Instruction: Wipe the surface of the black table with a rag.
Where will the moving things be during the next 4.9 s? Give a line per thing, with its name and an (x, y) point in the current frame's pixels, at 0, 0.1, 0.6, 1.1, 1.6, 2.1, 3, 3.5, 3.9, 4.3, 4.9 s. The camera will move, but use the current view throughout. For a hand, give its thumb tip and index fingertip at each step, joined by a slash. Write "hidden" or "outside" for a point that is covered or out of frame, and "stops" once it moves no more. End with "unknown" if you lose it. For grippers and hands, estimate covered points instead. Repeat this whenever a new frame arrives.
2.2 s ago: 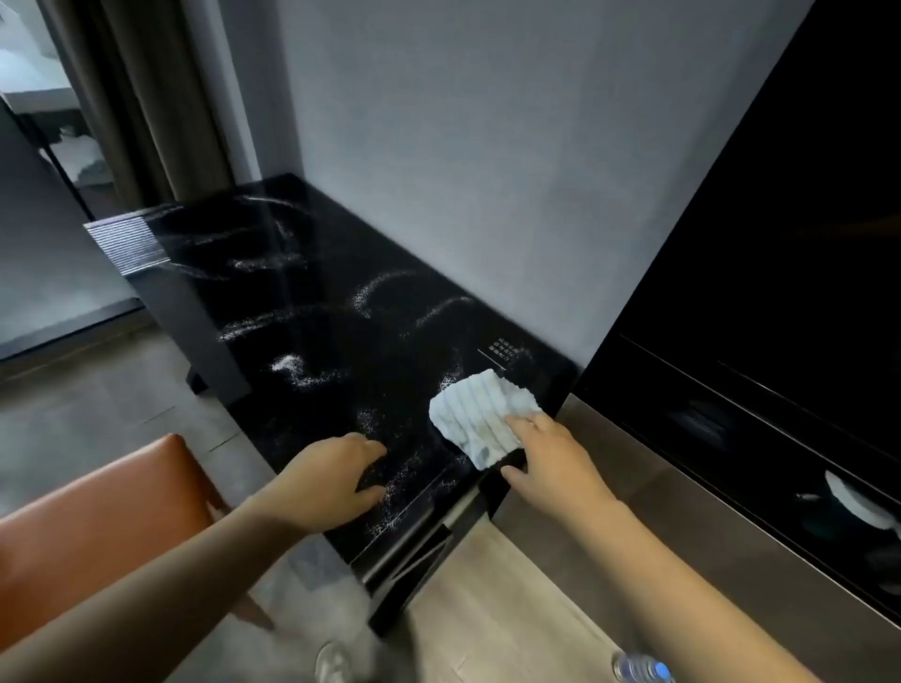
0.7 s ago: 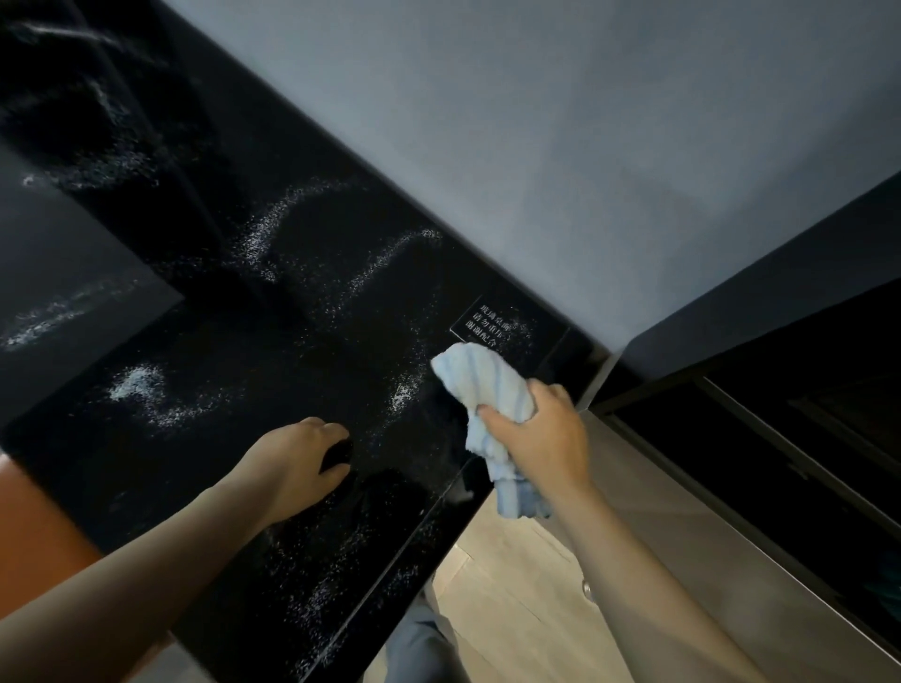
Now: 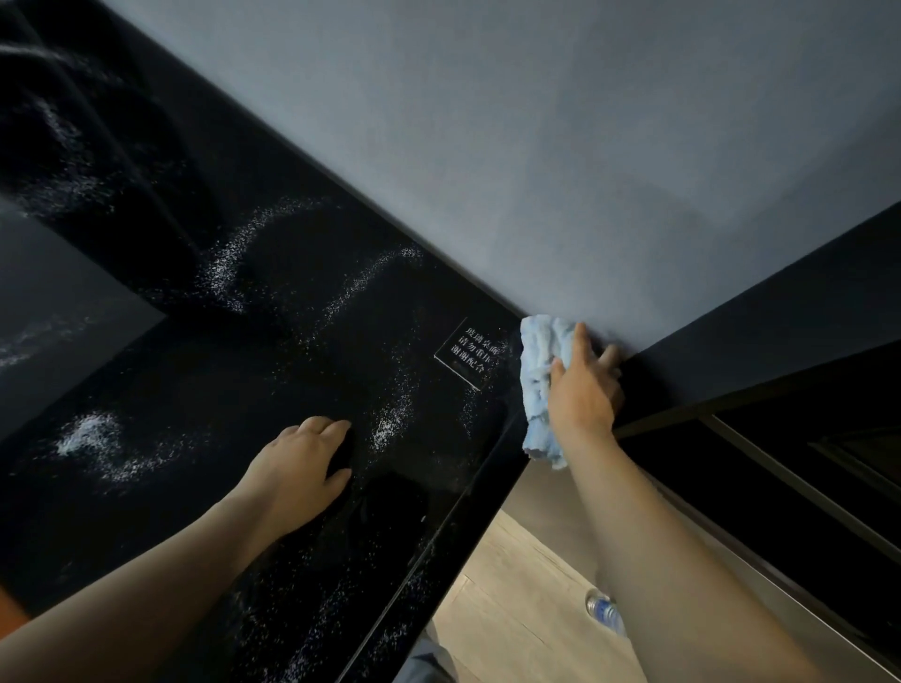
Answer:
light blue rag: (552, 377) (551, 377) (547, 376) (533, 393) (504, 440) (466, 499) (426, 569) (371, 652) outside outside outside
left hand: (357, 460)/(354, 406) (358, 460)/(353, 403) (361, 503)/(351, 411) (359, 506)/(351, 411) (358, 510)/(348, 415) (265, 658)/(253, 511) outside/(233, 538) stops
right hand: (559, 360)/(585, 327) (554, 359)/(577, 329) (535, 347)/(566, 351) (521, 377)/(548, 380) (488, 430)/(519, 429) (447, 491)/(479, 488) (409, 563)/(445, 548) (353, 640)/(393, 627) outside outside outside

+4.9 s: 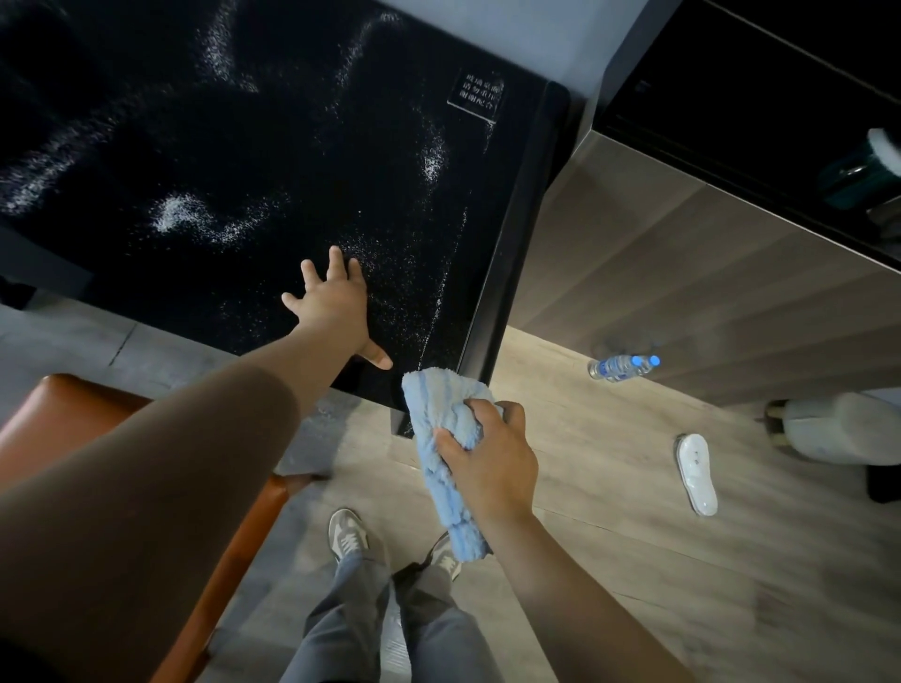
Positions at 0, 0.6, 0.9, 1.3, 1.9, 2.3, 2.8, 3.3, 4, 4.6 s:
light blue rag: (449, 444) (514, 346) (530, 226) (539, 91) (510, 75) (505, 84) (498, 108) (489, 134) (471, 181) (452, 233)
left hand: (388, 368)/(351, 256) (389, 360)/(354, 262) (406, 274)/(364, 223) (423, 186)/(374, 125) (422, 201)/(375, 126) (421, 202)/(375, 126) (421, 204)/(374, 127) (420, 204)/(374, 127) (408, 209)/(370, 136) (355, 330)/(304, 231)
right hand: (444, 426)/(466, 399) (511, 314)/(536, 293) (525, 189)/(545, 175) (535, 62)/(548, 56) (500, 55)/(509, 45) (492, 68)/(504, 59) (484, 96)/(496, 83) (474, 125)/(484, 104) (453, 172)/(463, 153) (433, 225)/(445, 202)

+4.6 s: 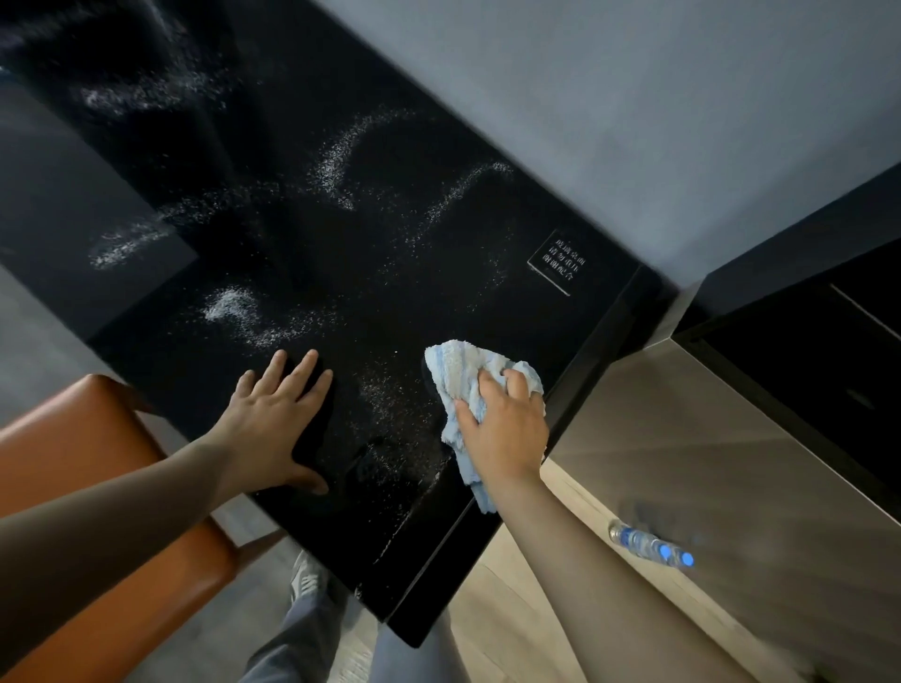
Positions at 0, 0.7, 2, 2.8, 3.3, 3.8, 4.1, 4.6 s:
light blue rag: (477, 408) (421, 483) (371, 560) (320, 637) (362, 522) (468, 353) (526, 280) (565, 222)
left hand: (334, 489)/(330, 363) (305, 506)/(316, 379) (305, 499)/(319, 379) (278, 481)/(307, 392) (224, 438)/(249, 371) (295, 352)/(307, 296) (353, 324)/(357, 260) (378, 332)/(373, 229)
right hand: (459, 397)/(483, 371) (401, 474)/(432, 442) (347, 558)/(382, 522) (315, 611)/(363, 565) (356, 489)/(416, 452) (462, 320)/(513, 297) (519, 250)/(555, 233) (559, 201)/(576, 191)

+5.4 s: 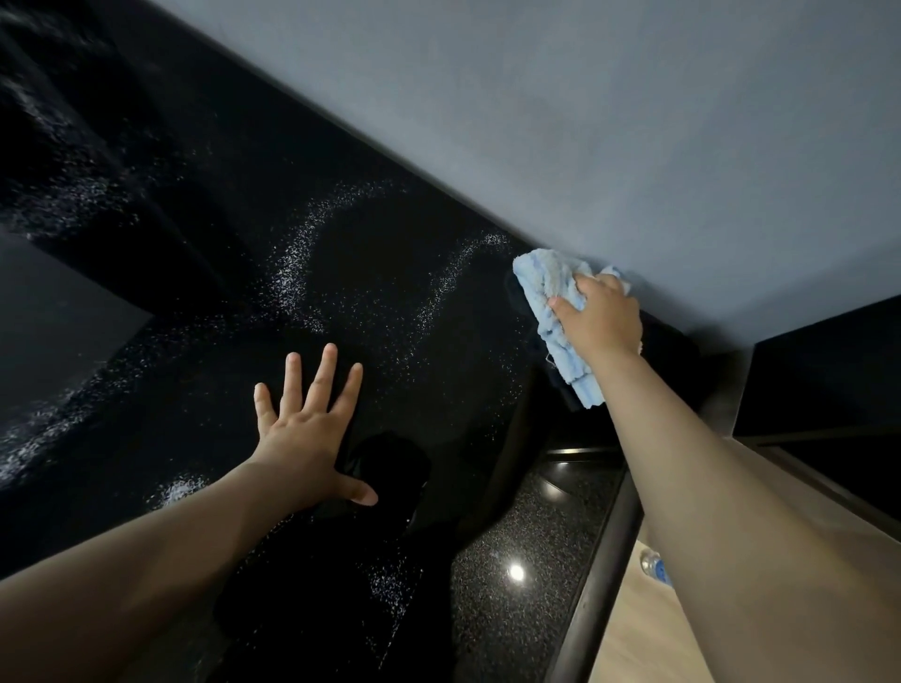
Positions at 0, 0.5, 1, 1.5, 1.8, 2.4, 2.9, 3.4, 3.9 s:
light blue rag: (569, 317) (552, 341) (537, 372) (513, 418) (501, 447) (463, 528) (422, 616) (400, 650) outside
left hand: (381, 507)/(356, 362) (380, 503)/(354, 361) (380, 503)/(353, 363) (378, 501)/(353, 361) (366, 504)/(342, 390) outside/(262, 557) outside/(218, 590) stops
right hand: (556, 295)/(575, 278) (531, 322)/(550, 301) (512, 355)/(530, 330) (487, 400)/(508, 369) (471, 428)/(496, 394) (429, 513)/(456, 471) (379, 601)/(410, 554) (362, 633)/(399, 584) outside

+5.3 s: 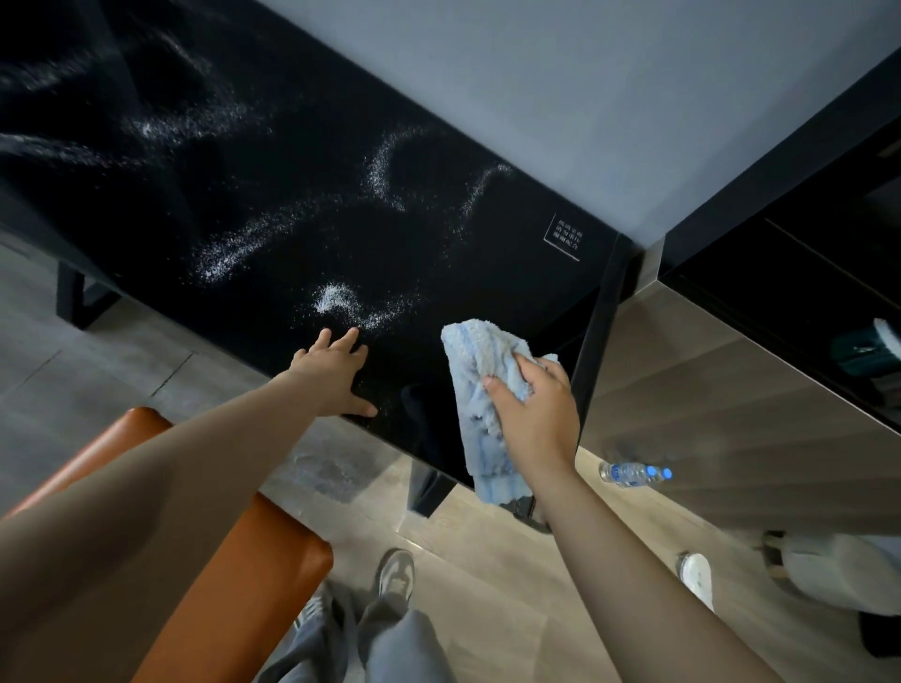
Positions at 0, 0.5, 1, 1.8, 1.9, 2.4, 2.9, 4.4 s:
light blue rag: (493, 401) (517, 272) (527, 191) (513, 175) (514, 174) (510, 181) (501, 193) (470, 254)
left hand: (378, 409)/(367, 340) (387, 297)/(363, 252) (405, 269)/(372, 205) (404, 279)/(368, 206) (404, 279)/(368, 208) (405, 279)/(368, 211) (405, 279)/(369, 212) (384, 301)/(351, 241)
right hand: (491, 373)/(511, 352) (512, 243)/(525, 235) (522, 168)/(535, 158) (501, 158)/(513, 152) (500, 158)/(514, 152) (496, 164)/(508, 161) (484, 178)/(497, 172) (448, 243)/(461, 230)

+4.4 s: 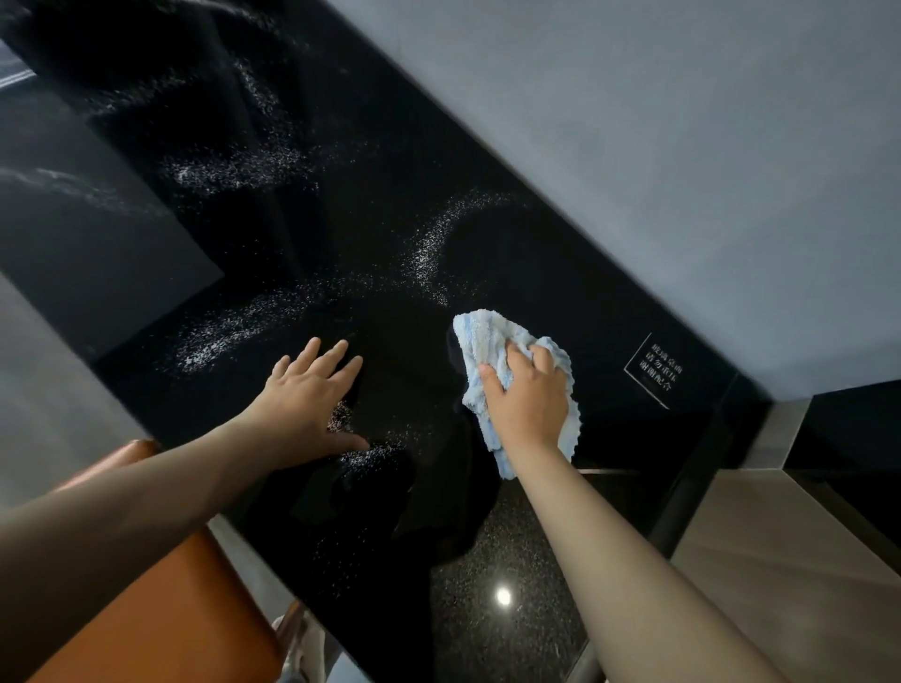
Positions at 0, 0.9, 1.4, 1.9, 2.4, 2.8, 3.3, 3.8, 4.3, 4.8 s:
light blue rag: (511, 383) (465, 451) (435, 497) (406, 533) (373, 588) (348, 624) (318, 658) (401, 519) (496, 358) (542, 239)
left hand: (374, 443)/(360, 346) (293, 520)/(293, 387) (292, 519)/(295, 386) (288, 520)/(296, 386) (287, 521)/(298, 386) (287, 523)/(299, 386) (288, 522)/(300, 385) (287, 519)/(298, 384) (310, 452)/(305, 373) (377, 336)/(368, 261)
right hand: (485, 366)/(510, 345) (433, 435)/(464, 407) (401, 477)/(436, 445) (372, 520)/(408, 490) (339, 572)/(373, 543) (314, 614)/(350, 579) (309, 648)/(343, 601) (400, 493)/(439, 462) (496, 325)/(519, 315) (546, 204)/(567, 196)

